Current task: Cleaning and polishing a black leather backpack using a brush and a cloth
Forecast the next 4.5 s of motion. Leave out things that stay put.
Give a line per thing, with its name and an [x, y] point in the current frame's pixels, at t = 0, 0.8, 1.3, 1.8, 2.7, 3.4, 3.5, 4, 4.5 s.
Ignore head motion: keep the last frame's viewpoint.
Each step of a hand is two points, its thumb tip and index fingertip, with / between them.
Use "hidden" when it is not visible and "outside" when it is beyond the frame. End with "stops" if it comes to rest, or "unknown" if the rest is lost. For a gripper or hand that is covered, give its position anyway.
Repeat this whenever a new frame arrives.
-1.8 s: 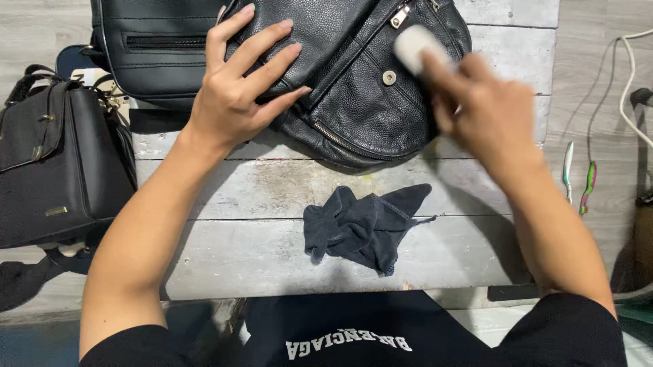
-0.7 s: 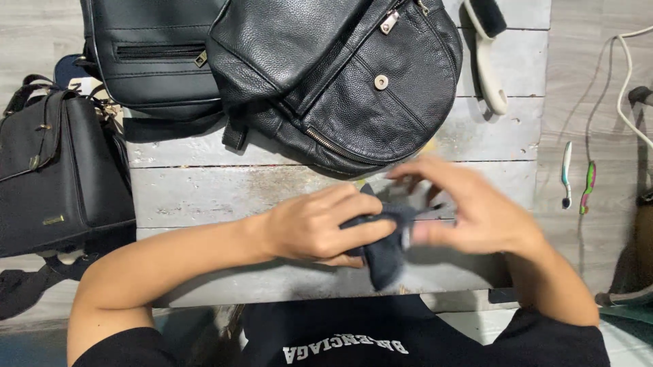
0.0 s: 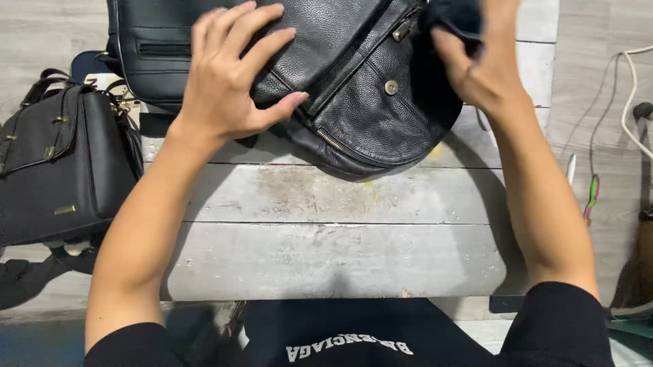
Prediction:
dark navy cloth: [452, 20] [379, 81] [333, 158] [414, 66] [387, 169] [417, 154] [441, 116] [329, 134] [442, 95]
left hand: [306, 92]/[291, 33] [306, 95]/[296, 50] [306, 97]/[299, 48] stops
right hand: [442, 33]/outside [381, 72]/[370, 53] [329, 151]/[317, 139] [424, 79]/[406, 43] [386, 168]/[379, 144] [411, 154]/[415, 131] [434, 113]/[442, 90] [326, 139]/[314, 125] [444, 93]/[440, 62]

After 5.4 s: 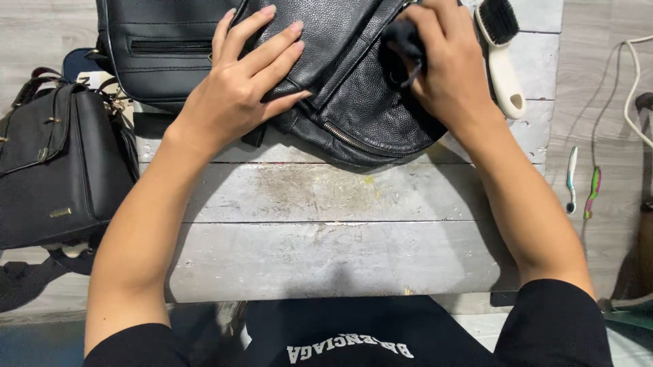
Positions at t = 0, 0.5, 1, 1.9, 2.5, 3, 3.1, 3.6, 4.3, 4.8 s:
black pebbled leather backpack: [353, 67] [357, 65] [358, 63] [357, 58] [361, 56] [384, 66] [390, 66] [419, 77] [399, 82] [393, 91]
white-handled cleaning brush: [502, 56] [502, 56] [502, 56] [502, 56] [527, 41] [517, 37] [504, 45] [411, 120] [396, 136] [391, 37]
dark navy cloth: [405, 43] [360, 116] [379, 178] [349, 222] [339, 233] stops
left hand: [310, 92]/[300, 47] [309, 93]/[301, 49] [314, 95]/[302, 44] [367, 268]/[368, 200] [298, 78]/[300, 8] [313, 72]/[310, 44] [316, 84]/[317, 67] [337, 122]/[362, 78] [309, 30]/[310, 31] [314, 51]/[324, 42]
right hand: [409, 51]/[405, 15] [371, 92]/[352, 83] [385, 175]/[364, 148] [506, 50]/[539, 41] [514, 49]/[520, 62] [521, 50]/[504, 63] [466, 74]/[483, 67] [381, 138]/[378, 95] [375, 150]/[371, 108] [395, 44]/[392, 8]

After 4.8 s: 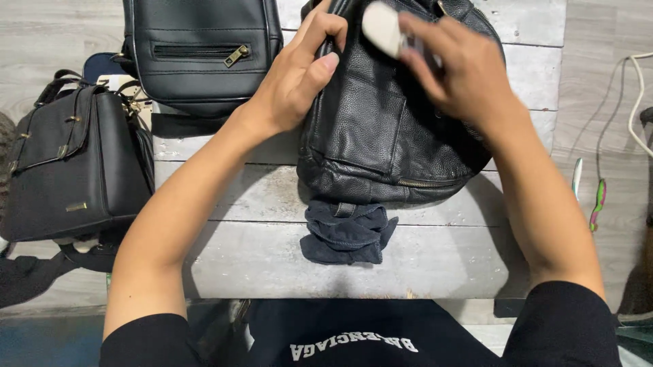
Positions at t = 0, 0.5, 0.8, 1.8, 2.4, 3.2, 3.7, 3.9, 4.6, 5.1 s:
white-handled cleaning brush: [405, 45] [375, 136] [403, 34] [412, 83] [420, 77] [398, 11] [395, 11] [438, 16] [374, 156] [372, 180]
right hand: [405, 53]/[403, 20] [383, 143]/[364, 121] [408, 41]/[432, 60] [413, 88]/[404, 66] [423, 87]/[413, 60] [404, 16]/[416, 33] [412, 13]/[426, 25] [446, 15]/[465, 34] [376, 159]/[358, 133] [374, 190]/[359, 162]

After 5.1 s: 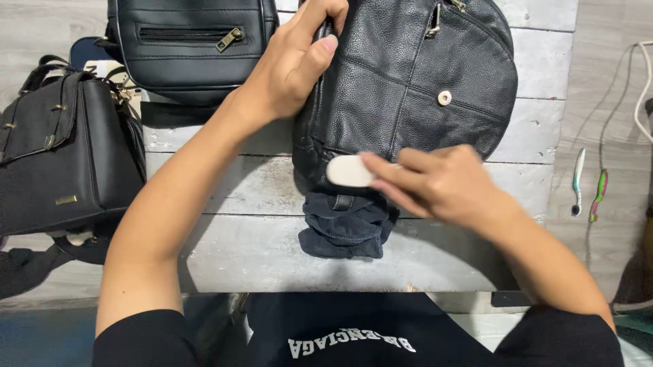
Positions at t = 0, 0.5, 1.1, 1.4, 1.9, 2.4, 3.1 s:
black pebbled leather backpack: [406, 88] [414, 85] [419, 68] [414, 73] [416, 69] stops
white-handled cleaning brush: [373, 175] [383, 194] [371, 149] [370, 177] [376, 141] [353, 163] [362, 156]
left hand: [331, 37]/[338, 35] [329, 94]/[359, 29] [349, 23]/[332, 20] [341, 31]/[327, 24] stops
right hand: [375, 185]/[359, 155] [390, 195]/[371, 170] [374, 158]/[365, 128] [372, 183]/[360, 155] [372, 157]/[362, 128] [355, 171]/[342, 143] [363, 166]/[353, 132]

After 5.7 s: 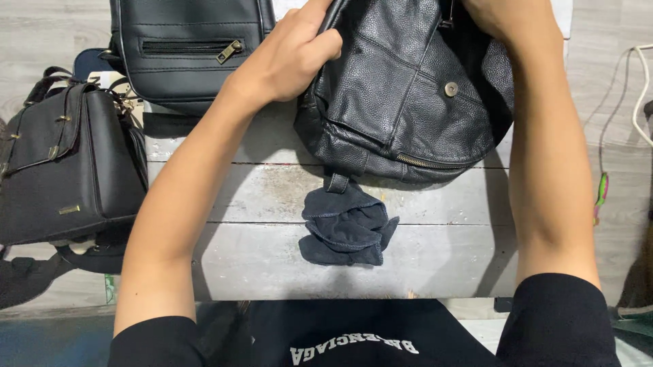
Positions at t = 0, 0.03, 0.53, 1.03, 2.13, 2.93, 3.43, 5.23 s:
white-handled cleaning brush: hidden hidden [444, 2] [419, 2] [407, 108] [546, 44] stops
left hand: [335, 44]/[338, 28] [334, 44]/[338, 29] [334, 46]/[341, 22] [332, 46]/[347, 15] [334, 44]/[337, 26] [337, 44]/[348, 15] [336, 47]/[348, 16] [334, 46]/[364, 2]

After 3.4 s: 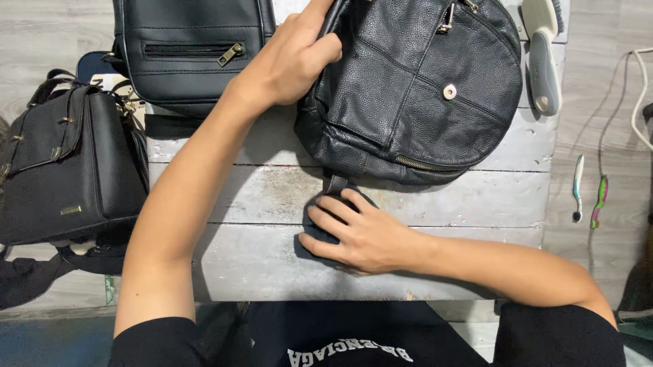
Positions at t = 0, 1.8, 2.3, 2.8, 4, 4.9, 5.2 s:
black pebbled leather backpack: [410, 81] [411, 73] [409, 78] [410, 78] [417, 75] stops
dark navy cloth: [335, 224] hidden [343, 147] [326, 174] [342, 254] [432, 239] [432, 239]
left hand: [336, 49]/[348, 18] [334, 48]/[364, 5] [336, 50]/[364, 8] [335, 50]/[365, 5] [338, 51]/[366, 3] [336, 47]/outside [325, 41]/outside

